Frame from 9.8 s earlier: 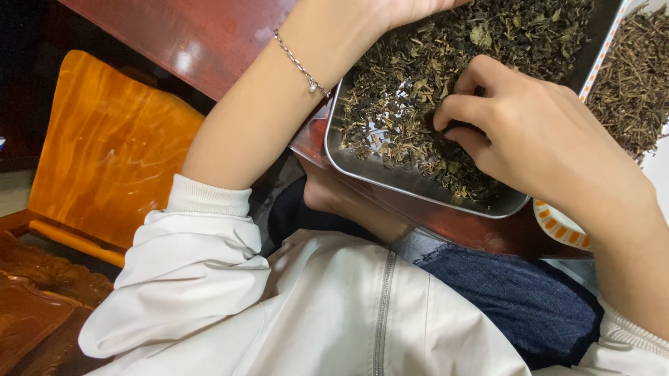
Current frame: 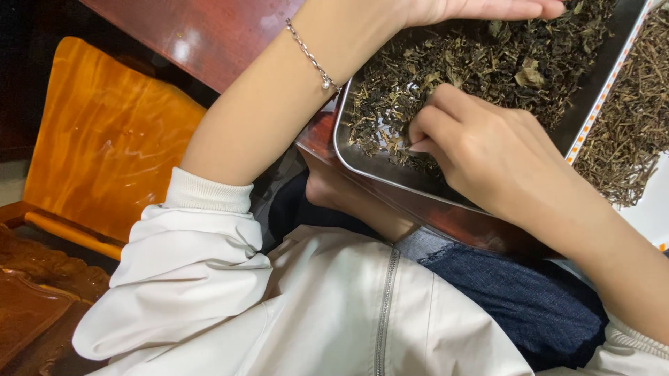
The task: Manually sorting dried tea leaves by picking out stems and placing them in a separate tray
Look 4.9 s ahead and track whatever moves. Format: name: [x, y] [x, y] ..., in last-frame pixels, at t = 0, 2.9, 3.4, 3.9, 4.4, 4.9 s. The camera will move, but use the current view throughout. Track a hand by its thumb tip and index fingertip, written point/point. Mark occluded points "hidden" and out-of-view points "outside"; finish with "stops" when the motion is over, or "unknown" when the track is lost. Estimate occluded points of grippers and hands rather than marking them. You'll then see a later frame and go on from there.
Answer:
right hand: [424, 142]/[429, 140] [480, 71]/[482, 70] [460, 88]/[465, 86] [479, 43]/[482, 65] outside outside

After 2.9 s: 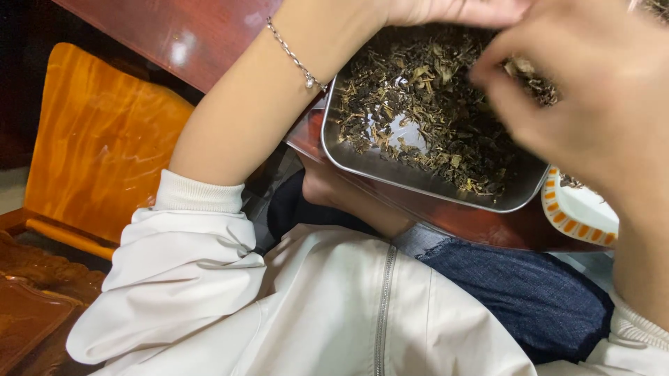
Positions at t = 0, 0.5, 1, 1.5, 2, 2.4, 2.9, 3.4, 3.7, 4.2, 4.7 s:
right hand: [486, 55]/[487, 53] [465, 74]/[470, 72] [485, 25]/[489, 48] outside outside outside outside/[664, 211] [664, 210]/[654, 212] [662, 213]/[655, 214] [662, 211]/[653, 212] [617, 112]/[620, 93]

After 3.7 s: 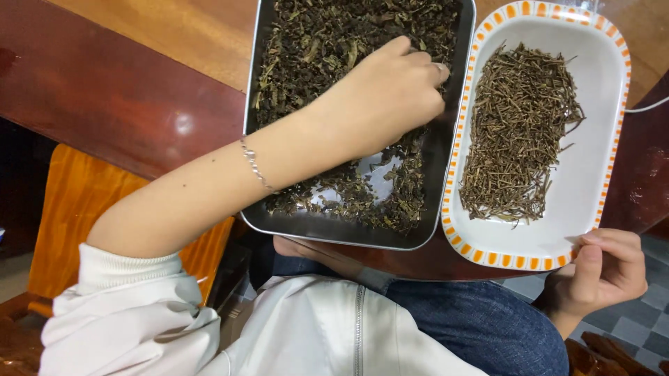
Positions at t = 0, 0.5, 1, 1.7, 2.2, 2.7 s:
small bunch of tea stems: hidden hidden hidden hidden [357, 120] [350, 95]
left hand: [405, 101]/[410, 120] [385, 94]/[398, 97] [393, 60]/[393, 63] [404, 155]/[383, 163] [390, 72]/[418, 118] [368, 71]/[371, 84]
right hand: [591, 244]/[590, 243] [591, 241]/[588, 242] [493, 175]/[491, 160] [439, 117]/[445, 110] [394, 125]/[411, 129] [425, 193]/[415, 186]

